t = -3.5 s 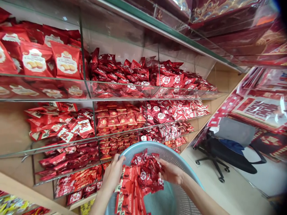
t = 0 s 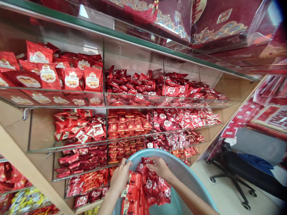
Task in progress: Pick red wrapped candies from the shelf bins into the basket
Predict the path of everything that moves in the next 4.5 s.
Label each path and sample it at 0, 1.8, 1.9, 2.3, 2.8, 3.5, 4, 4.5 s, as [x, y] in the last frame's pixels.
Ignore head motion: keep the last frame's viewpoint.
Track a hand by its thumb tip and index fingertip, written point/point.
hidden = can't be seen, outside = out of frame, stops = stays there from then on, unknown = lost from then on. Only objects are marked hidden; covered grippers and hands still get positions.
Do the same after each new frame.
red wrapped candy: [147, 162] hidden [150, 161] [156, 153] [161, 165] [150, 161] [149, 163] hidden

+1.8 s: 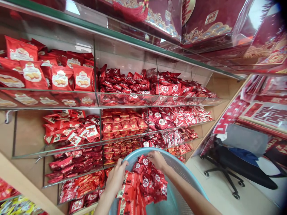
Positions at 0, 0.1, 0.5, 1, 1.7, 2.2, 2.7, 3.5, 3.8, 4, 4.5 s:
light blue plastic basket: [158, 189] [157, 188] [157, 188] [157, 190] [157, 190] [157, 191] [158, 192] [155, 205] [151, 194] [149, 188] [145, 183]
red wrapped candy: hidden [146, 161] [151, 152] [156, 164] [146, 161] [145, 162] hidden hidden hidden hidden hidden
left hand: [123, 168]/[128, 166] [123, 168]/[128, 166] [123, 168]/[128, 166] [124, 168]/[128, 166] [124, 167]/[128, 166] [124, 168]/[128, 166] [124, 169]/[128, 166] [107, 204]/[114, 188] [122, 176]/[121, 169] [138, 156]/[134, 161] [139, 158]/[130, 164]

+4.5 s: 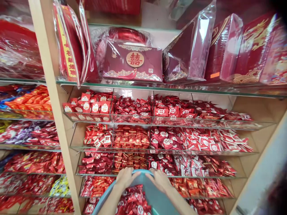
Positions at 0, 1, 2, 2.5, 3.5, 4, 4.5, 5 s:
light blue plastic basket: [141, 198] [139, 193] [134, 188] [133, 194] outside outside outside outside
red wrapped candy: hidden hidden [134, 105] [130, 112] [140, 191] [140, 189] [140, 190] [142, 195]
left hand: [139, 171]/[133, 175] [132, 171]/[126, 175] [125, 170]/[121, 173] [126, 169]/[121, 172] [127, 169]/[121, 174] stops
right hand: [148, 173]/[151, 174] [146, 116]/[143, 113] [134, 109]/[133, 104] [130, 120]/[131, 112] [137, 187]/[137, 188] [139, 189]/[140, 186] [139, 190]/[142, 187] [142, 194]/[146, 191]

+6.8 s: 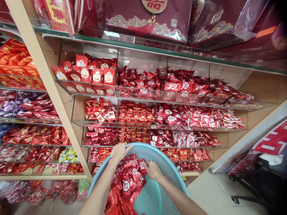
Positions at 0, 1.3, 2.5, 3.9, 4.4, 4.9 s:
light blue plastic basket: [139, 184] [136, 162] [137, 172] [136, 177] [136, 178] [136, 172]
red wrapped candy: [142, 166] [137, 161] [138, 161] hidden hidden hidden
red wrapped candy: hidden hidden [151, 75] [140, 154] stops
left hand: [133, 145]/[126, 148] [124, 144]/[120, 147] [126, 143]/[121, 147] [128, 143]/[123, 146] stops
right hand: [144, 162]/[146, 167] [144, 80]/[151, 75] [147, 66]/[147, 72] [138, 160]/[140, 154] [137, 155]/[142, 153] [139, 153]/[143, 157]

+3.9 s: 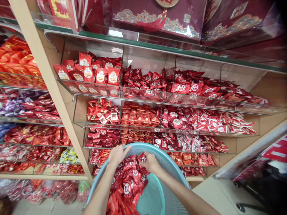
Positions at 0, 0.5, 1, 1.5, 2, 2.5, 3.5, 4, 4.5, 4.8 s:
light blue plastic basket: [139, 184] [140, 184] [139, 178] [141, 164] [144, 161] [142, 159] [143, 159] [142, 162] stops
right hand: [141, 164]/[143, 158] [140, 160]/[145, 157] [142, 157]/[147, 162] [142, 152]/[146, 154] [162, 73]/[162, 73] [165, 71]/[163, 68] [144, 85]/[152, 80] [148, 79]/[152, 80] [146, 76]/[150, 77] [143, 83]/[146, 83]

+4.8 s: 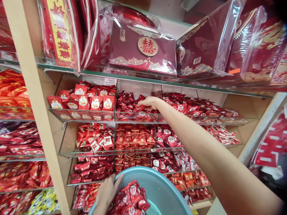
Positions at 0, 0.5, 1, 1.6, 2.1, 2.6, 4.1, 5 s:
light blue plastic basket: [142, 197] [140, 202] outside outside outside outside outside outside
red wrapped candy: [141, 99] [142, 101] [150, 107] [144, 194] [142, 194] [142, 195] [141, 187] [142, 186]
left hand: [122, 175]/[117, 179] [123, 174]/[118, 181] [127, 174]/[119, 180] [130, 173]/[123, 178] [132, 175]/[125, 179] [132, 176]/[125, 181] [130, 182]/[127, 179] [127, 177]/[126, 178]
right hand: [137, 106]/[140, 106] [138, 109]/[142, 106] [145, 111]/[147, 104] [142, 202]/[138, 194] outside outside [137, 190]/[136, 189] unknown

